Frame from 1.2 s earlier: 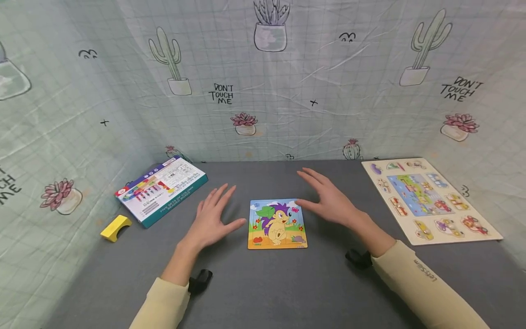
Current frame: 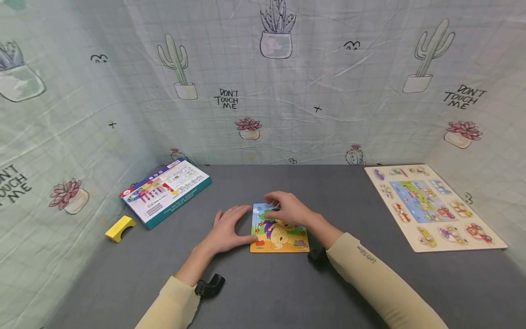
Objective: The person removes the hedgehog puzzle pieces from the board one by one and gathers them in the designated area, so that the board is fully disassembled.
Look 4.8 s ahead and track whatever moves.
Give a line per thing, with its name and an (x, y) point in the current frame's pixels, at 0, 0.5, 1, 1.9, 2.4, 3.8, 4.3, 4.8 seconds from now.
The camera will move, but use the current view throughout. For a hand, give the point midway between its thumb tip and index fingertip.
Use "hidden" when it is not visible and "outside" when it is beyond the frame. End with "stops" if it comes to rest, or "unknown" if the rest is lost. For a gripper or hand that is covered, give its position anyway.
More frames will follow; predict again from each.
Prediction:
blue sky and green tree corner puzzle piece: (262, 213) (262, 213) (262, 213) (263, 212) (263, 211) (279, 200) (294, 196) (304, 194)
right hand: (262, 208) (260, 215) (260, 214) (260, 214) (258, 212) (276, 196) (293, 191) (302, 189)

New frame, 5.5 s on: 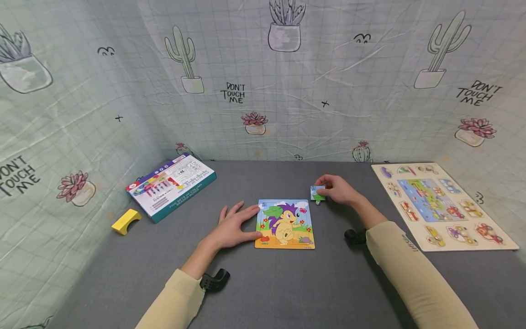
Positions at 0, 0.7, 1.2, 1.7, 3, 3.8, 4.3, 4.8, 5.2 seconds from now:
right hand: (316, 189) (317, 192) (317, 195) (316, 197) (292, 199) (282, 208) stops

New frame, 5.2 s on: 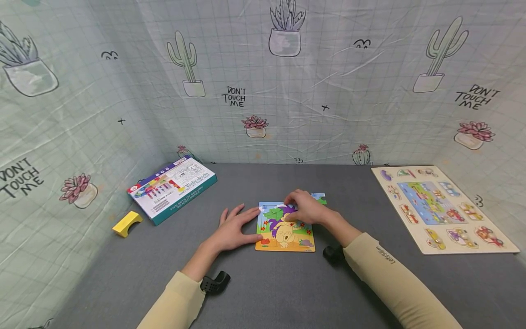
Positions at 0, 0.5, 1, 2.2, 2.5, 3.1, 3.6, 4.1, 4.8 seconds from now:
green and purple edge puzzle piece: (284, 210) (284, 209) (284, 208) (288, 204) (298, 201) (317, 196) (329, 197) (338, 197) (338, 199)
right hand: (283, 212) (282, 212) (282, 209) (289, 200) (300, 197) (319, 193) (331, 194) (339, 194) (338, 195)

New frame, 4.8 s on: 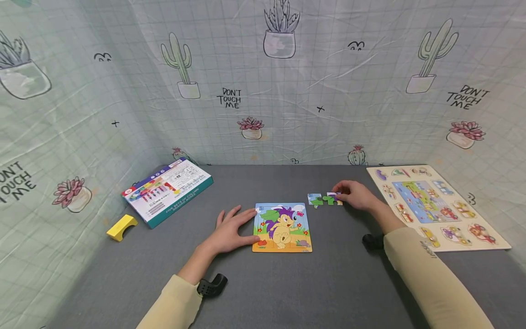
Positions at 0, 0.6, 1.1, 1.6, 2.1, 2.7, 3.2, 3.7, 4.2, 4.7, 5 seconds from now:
right hand: (334, 195) (334, 199) (334, 199) (334, 199) (333, 199) (321, 192) (305, 197) (296, 208) (292, 214) stops

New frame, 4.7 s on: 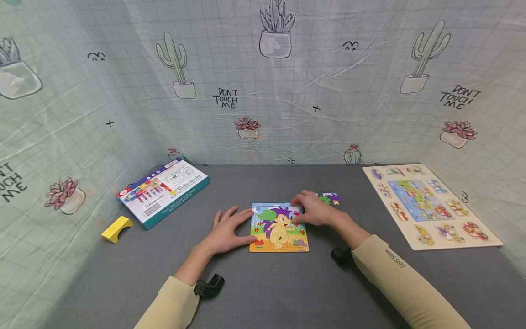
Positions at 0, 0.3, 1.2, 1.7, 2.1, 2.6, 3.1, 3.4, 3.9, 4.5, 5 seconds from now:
sky and butterfly corner puzzle piece: (293, 212) (293, 211) (292, 209) (292, 207) (301, 199) (317, 195) (336, 193) (344, 193) (350, 194) stops
right hand: (290, 215) (290, 213) (289, 208) (290, 204) (300, 196) (317, 191) (335, 190) (343, 190) (349, 191) (349, 195) (347, 200)

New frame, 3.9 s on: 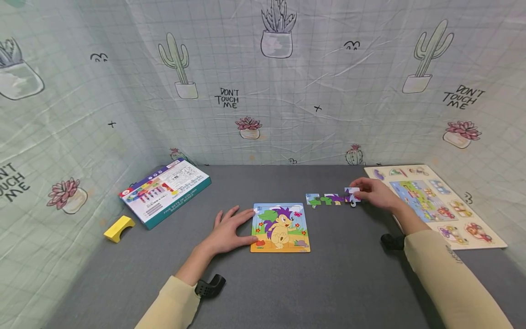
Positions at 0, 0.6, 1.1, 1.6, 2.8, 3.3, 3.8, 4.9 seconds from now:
right hand: (351, 191) (351, 195) (349, 200) (349, 200) (316, 190) (285, 200) (267, 216) (264, 227)

